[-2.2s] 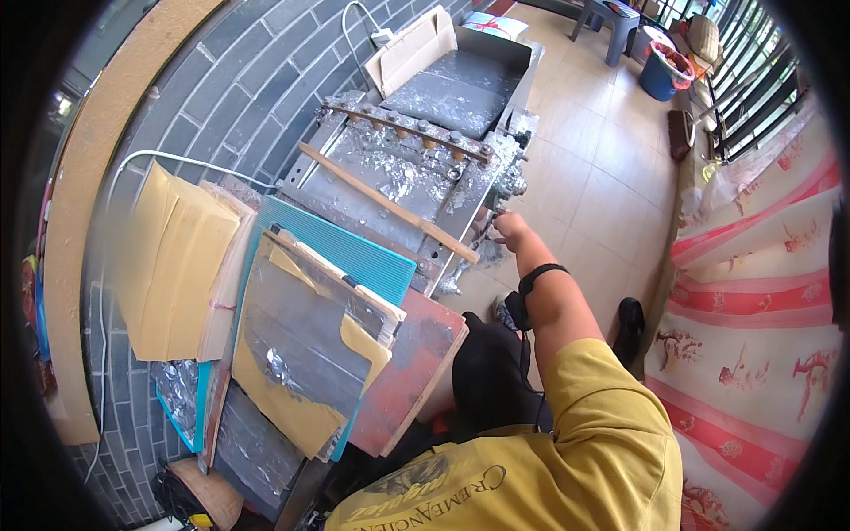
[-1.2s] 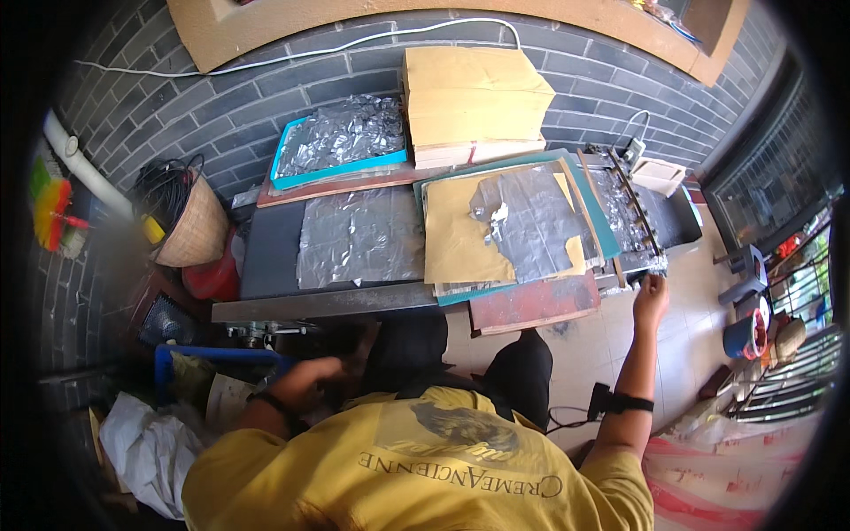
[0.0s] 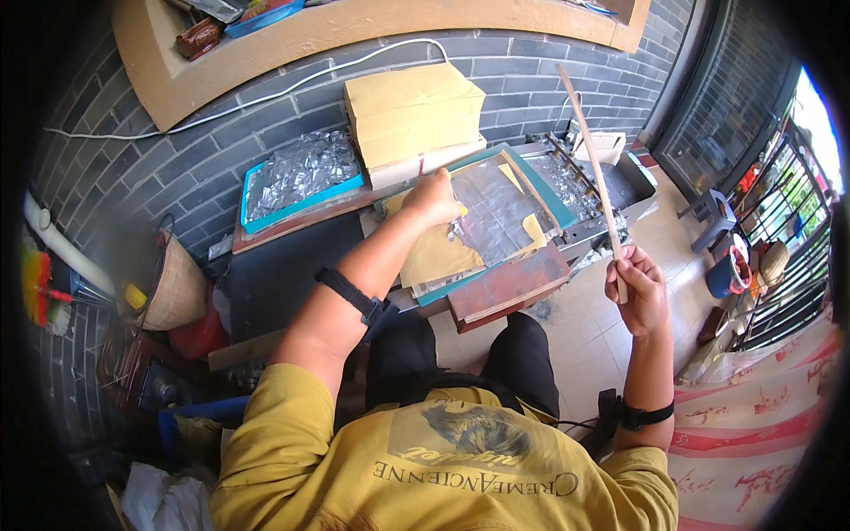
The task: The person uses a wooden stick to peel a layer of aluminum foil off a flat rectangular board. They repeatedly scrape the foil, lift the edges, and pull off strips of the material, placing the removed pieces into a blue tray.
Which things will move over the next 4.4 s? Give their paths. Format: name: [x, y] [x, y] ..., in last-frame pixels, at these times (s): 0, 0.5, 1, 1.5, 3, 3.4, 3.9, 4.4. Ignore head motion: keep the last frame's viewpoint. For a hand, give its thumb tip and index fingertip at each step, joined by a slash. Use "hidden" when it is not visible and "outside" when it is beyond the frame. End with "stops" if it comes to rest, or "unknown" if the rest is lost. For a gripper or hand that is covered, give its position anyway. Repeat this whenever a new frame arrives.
long flat wooden stick: [596, 179] [579, 178] [517, 174] [537, 273] [520, 228] [530, 220] [544, 231] [532, 245]
left hand: [459, 209]/[442, 176] [368, 156]/[365, 141] [420, 159]/[413, 136] [502, 244]/[532, 225] [364, 272]/[341, 242] [458, 239]/[443, 189] [468, 245]/[453, 195] [457, 246]/[442, 198]
right hand: [624, 260]/[620, 258] [605, 282]/[606, 275] [538, 304]/[541, 297] [598, 263]/[559, 277] [579, 289]/[579, 299] [583, 281]/[584, 292] [595, 293]/[597, 305] [577, 304]/[580, 310]

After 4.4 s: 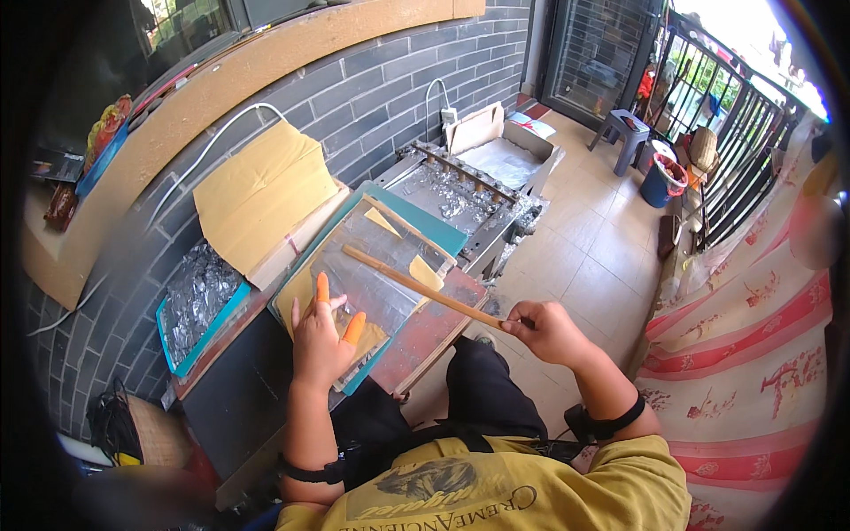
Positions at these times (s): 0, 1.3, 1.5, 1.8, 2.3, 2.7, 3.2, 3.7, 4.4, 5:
long flat wooden stick: [428, 291] [396, 298] [411, 297] [441, 277] [449, 278] [451, 281] [310, 307] [413, 305] [415, 298] [411, 306]
small crumpled foil scrap: [332, 305] [332, 305] [332, 305] [332, 305] [332, 305] [332, 305] [332, 305] [332, 305] [332, 305] [311, 276]
left hand: [358, 319]/[321, 279] [330, 317]/[295, 288] [327, 313]/[293, 281] [332, 306]/[302, 269] [333, 306]/[307, 276] [334, 306]/[302, 271] [244, 312]/[266, 279] [429, 341]/[434, 309] [317, 305]/[306, 261] [313, 294]/[294, 257]
right hand: [505, 325]/[512, 328] [486, 327]/[494, 329] [493, 323]/[502, 328] [525, 315]/[532, 324] [531, 318]/[541, 325] [533, 319]/[542, 325] [503, 281]/[510, 265] [434, 328]/[426, 333] [516, 325]/[504, 320] [505, 334]/[491, 328]

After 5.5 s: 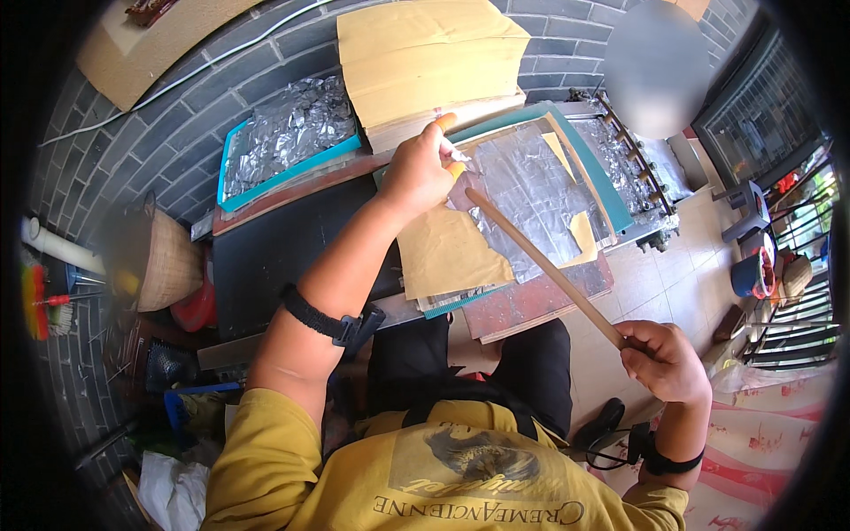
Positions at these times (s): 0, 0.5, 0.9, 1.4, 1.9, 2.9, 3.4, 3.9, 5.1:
long flat wooden stick: [552, 271] [571, 244] [605, 230] [620, 243] [612, 242] [576, 307] [615, 305] [607, 329] [594, 343]
small crumpled foil scrap: [456, 154] [421, 122] [279, 139] hidden hidden hidden hidden hidden hidden
left hand: [458, 165]/[453, 122] [426, 126]/[407, 95] [282, 138]/[255, 122] [408, 265]/[397, 230] [347, 199]/[334, 170] [514, 290]/[511, 237] [544, 289]/[539, 229] [544, 287]/[537, 228] [502, 249]/[525, 197]
right hand: [627, 353]/[615, 335] [637, 347]/[626, 328] [645, 346]/[637, 327] [650, 360]/[644, 339] [640, 359]/[636, 339] [618, 400]/[618, 378] [638, 410]/[640, 390] [647, 431]/[647, 413] [639, 434]/[638, 416]

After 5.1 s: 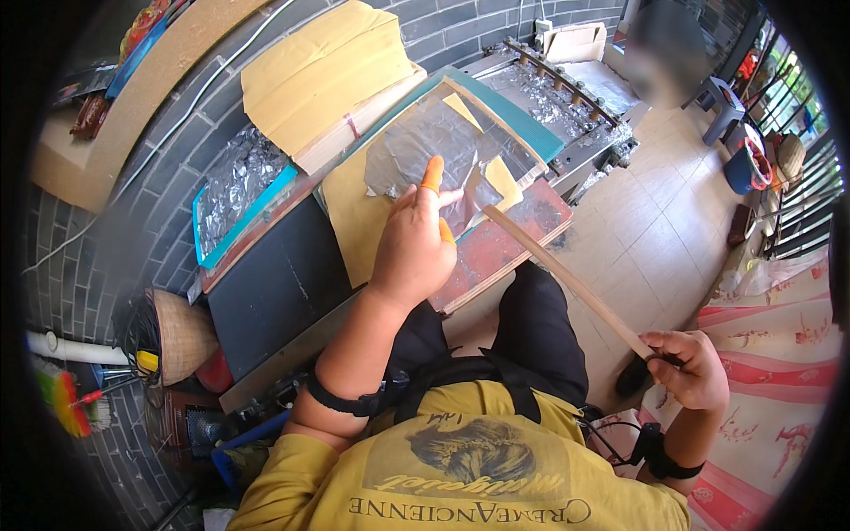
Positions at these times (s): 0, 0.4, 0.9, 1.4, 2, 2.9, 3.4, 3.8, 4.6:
long flat wooden stick: [571, 281] [568, 276] [565, 273] [571, 254] [552, 276] [577, 286] [578, 260] [589, 231] [581, 231]
left hand: [436, 217]/[436, 161] [459, 218]/[442, 152] [437, 191]/[418, 184] [469, 215]/[452, 162] [452, 239]/[440, 192] [477, 254]/[452, 206] [458, 183]/[450, 146] [462, 154]/[457, 125] [489, 187]/[466, 147]
right hand: [655, 367]/[646, 346] [655, 360]/[645, 341] [653, 363]/[643, 343] [653, 354]/[645, 329] [648, 359]/[635, 336] [664, 370]/[655, 350] [661, 352]/[653, 334] [663, 329]/[655, 309] [665, 326]/[657, 304]

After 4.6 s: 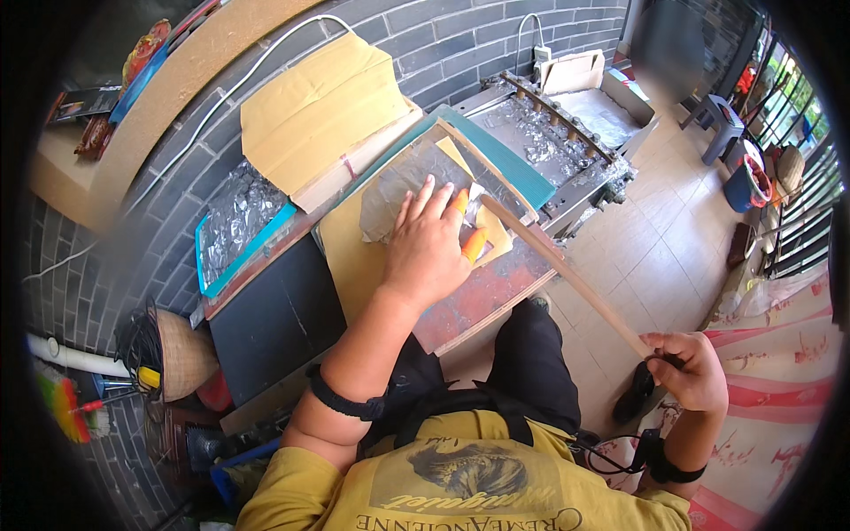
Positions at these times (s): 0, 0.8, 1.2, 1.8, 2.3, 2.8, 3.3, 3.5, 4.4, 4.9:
long flat wooden stick: [571, 275] [564, 276] [563, 271] [555, 271] [559, 276] [563, 265] [553, 260] [552, 256] [560, 265] [560, 277]
yellow paper sheet: hidden hidden hidden hidden hidden hidden hidden hidden [311, 100] [375, 214]
left hand: [480, 232]/[458, 192] [441, 205]/[448, 165] [468, 195]/[443, 159] [427, 186]/[401, 146] [429, 206]/[402, 166] [423, 245]/[385, 200] [419, 243]/[388, 201] [387, 211]/[364, 173] [283, 109]/[287, 94] [390, 268]/[390, 232]
right hand: [652, 366]/[645, 346] [646, 356]/[636, 338] [647, 356]/[637, 335] [635, 351]/[624, 330] [609, 321]/[594, 301] [588, 288]/[570, 272] [549, 265]/[539, 255] [550, 260]/[539, 247] [570, 282]/[560, 269] [569, 291]/[556, 283]

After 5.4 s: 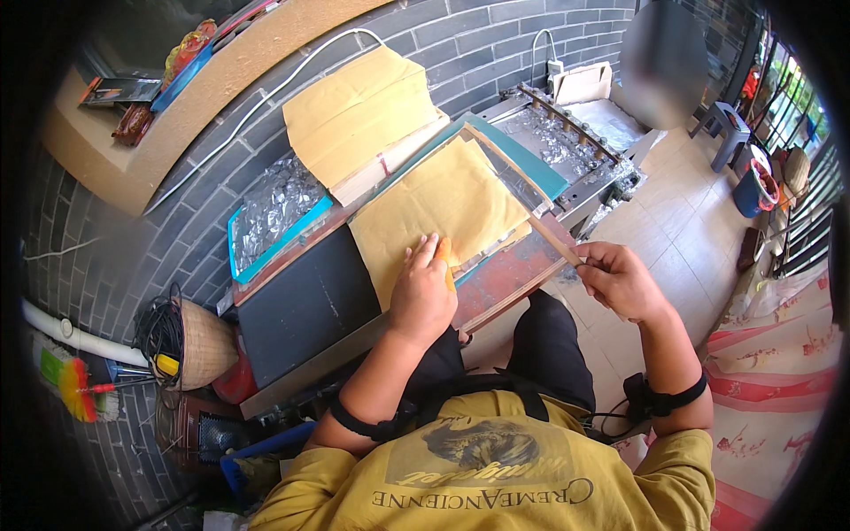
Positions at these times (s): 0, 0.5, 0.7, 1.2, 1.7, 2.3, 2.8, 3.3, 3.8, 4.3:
long flat wooden stick: [578, 263] [526, 230] [527, 265] [552, 234] [554, 235] [549, 223] [434, 259] [363, 305] [358, 285] [358, 291]
yellow paper sheet: [436, 219] [437, 232] [432, 246] [424, 247] [390, 263] [328, 288] [327, 298] [329, 301] stops
torn silver foil sheet: hidden hidden [432, 166] [411, 196] [350, 214] [290, 278] [302, 295] [306, 301] stops
left hand: [443, 271]/[442, 243] [459, 166]/[458, 171] [441, 177]/[441, 173] [399, 188]/[403, 179] [324, 227]/[330, 206] [253, 296]/[251, 278] [268, 305]/[269, 297] [272, 294]/[274, 293] [273, 298]/[275, 299] [272, 301]/[275, 301]
right hand: [581, 270]/[571, 266] [580, 289]/[572, 281] [603, 323]/[590, 308] [612, 296]/[603, 284] [614, 294]/[603, 281] [620, 287]/[607, 274] [523, 293]/[503, 283] [427, 305]/[412, 301] [423, 277]/[408, 275] [427, 272]/[409, 271]

